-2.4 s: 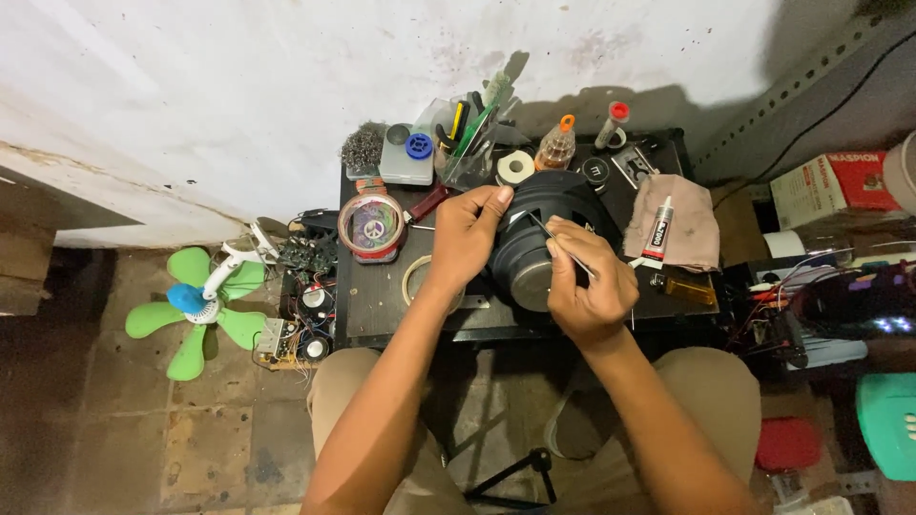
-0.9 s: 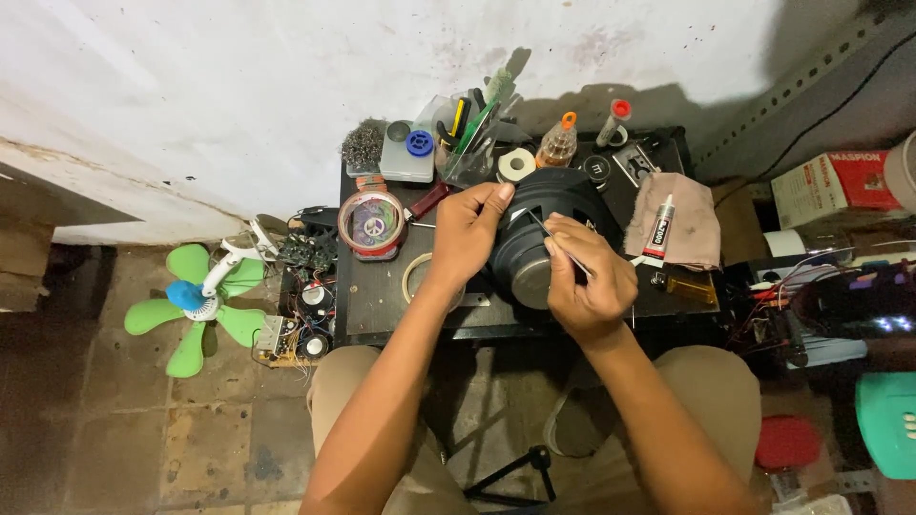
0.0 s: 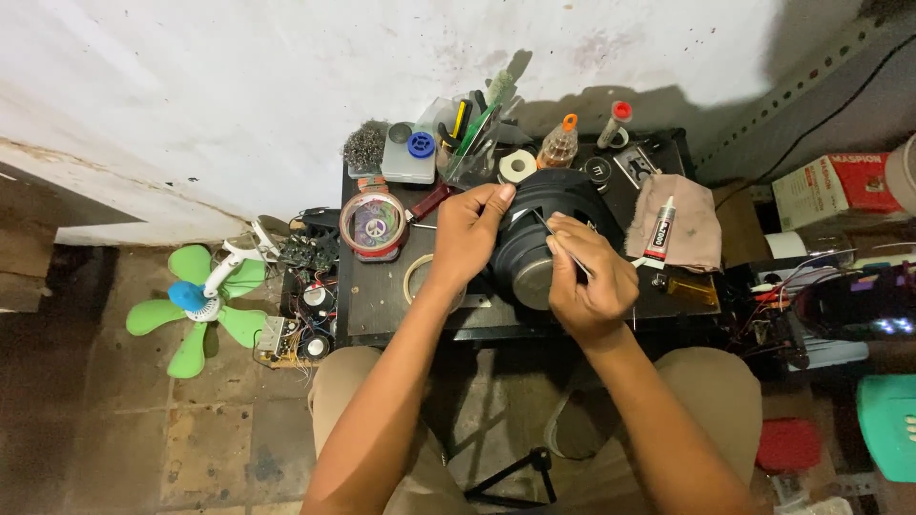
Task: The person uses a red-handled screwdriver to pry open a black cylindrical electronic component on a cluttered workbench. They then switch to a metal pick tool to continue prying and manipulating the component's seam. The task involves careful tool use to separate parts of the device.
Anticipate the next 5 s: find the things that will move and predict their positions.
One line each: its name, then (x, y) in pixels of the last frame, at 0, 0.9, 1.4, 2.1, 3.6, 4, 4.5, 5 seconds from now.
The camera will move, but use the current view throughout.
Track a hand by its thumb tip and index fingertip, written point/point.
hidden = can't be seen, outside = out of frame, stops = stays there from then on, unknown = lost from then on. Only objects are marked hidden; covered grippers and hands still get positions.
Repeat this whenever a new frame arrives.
black round speaker driver: (548, 240) (550, 240) (549, 241) (542, 230) (544, 239) (552, 241) (548, 254) (549, 260)
thin metal tweezers: (563, 243) (564, 243) (586, 238) (581, 215) (567, 227) (579, 237) (552, 248) (546, 260)
left hand: (503, 190)/(518, 207) (502, 190)/(517, 206) (504, 189)/(516, 213) (499, 174)/(509, 202) (504, 185)/(520, 196) (500, 198)/(518, 214) (507, 190)/(502, 236) (512, 195)/(498, 243)
right hand: (550, 234)/(555, 236) (553, 235)/(558, 237) (579, 229)/(584, 231) (571, 202)/(571, 202) (548, 218)/(553, 221) (562, 230)/(569, 232) (537, 242)/(532, 245) (537, 258)/(525, 263)

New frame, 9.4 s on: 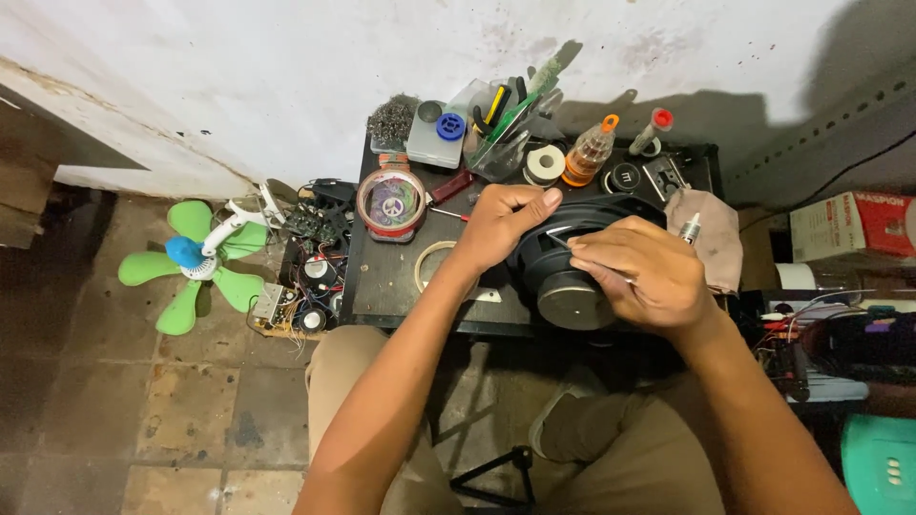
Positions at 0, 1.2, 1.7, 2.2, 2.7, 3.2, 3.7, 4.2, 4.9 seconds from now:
thin metal tweezers: (591, 259) (588, 262) (581, 285) (588, 287) (586, 285) (579, 291) (583, 294) stops
left hand: (558, 189)/(529, 236) (557, 189)/(529, 237) (565, 195)/(531, 241) (570, 202)/(540, 250) (566, 199)/(543, 244) stops
right hand: (578, 258)/(570, 261) (578, 259)/(569, 263) (569, 282)/(564, 276) (575, 276)/(573, 272) (571, 274)/(567, 270) (562, 281)/(562, 273) (568, 281)/(566, 277) (582, 275)/(581, 270) (573, 278)/(572, 271)

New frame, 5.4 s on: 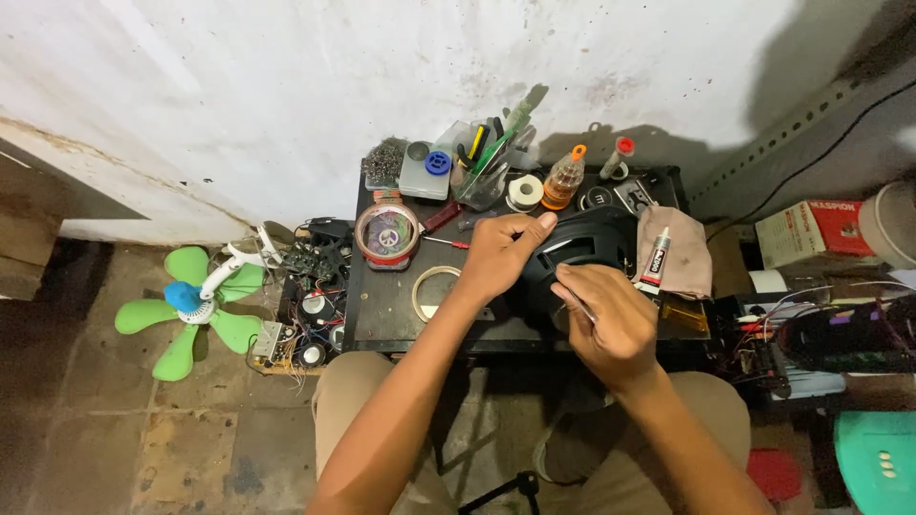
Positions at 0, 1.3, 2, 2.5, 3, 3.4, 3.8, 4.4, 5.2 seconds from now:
thin metal tweezers: (570, 290) (567, 301) (573, 300) (567, 298) (564, 301) (570, 302) (571, 298) (569, 304) (616, 254)
right hand: (553, 281)/(554, 276) (553, 289)/(551, 284) (558, 289)/(557, 285) (550, 287)/(551, 282) (550, 289)/(548, 286) (559, 289)/(555, 286) (554, 289)/(554, 286) (559, 288)/(552, 283) (610, 259)/(603, 251)

